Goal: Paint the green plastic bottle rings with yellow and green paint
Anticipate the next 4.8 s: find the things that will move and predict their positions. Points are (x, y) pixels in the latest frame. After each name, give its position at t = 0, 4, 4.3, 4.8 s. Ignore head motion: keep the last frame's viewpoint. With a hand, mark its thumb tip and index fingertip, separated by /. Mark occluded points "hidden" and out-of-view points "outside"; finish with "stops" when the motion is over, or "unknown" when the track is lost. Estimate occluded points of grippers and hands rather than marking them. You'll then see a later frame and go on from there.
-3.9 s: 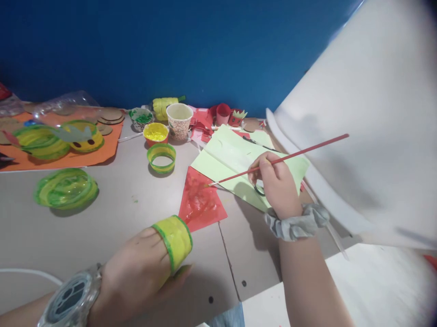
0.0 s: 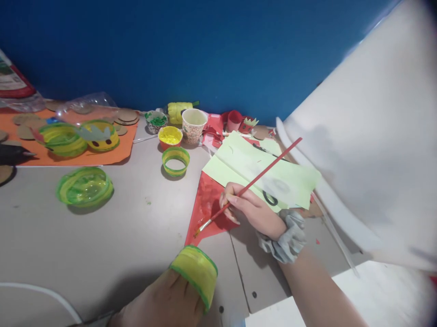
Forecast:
red-handled paintbrush: (246, 188) (264, 176) (257, 185) (250, 186)
yellow-green painted plastic ring: (196, 272) hidden (147, 206) (144, 205)
right hand: (228, 193)/(234, 205) (253, 171)/(250, 183) (244, 183)/(240, 193) (231, 185)/(226, 195)

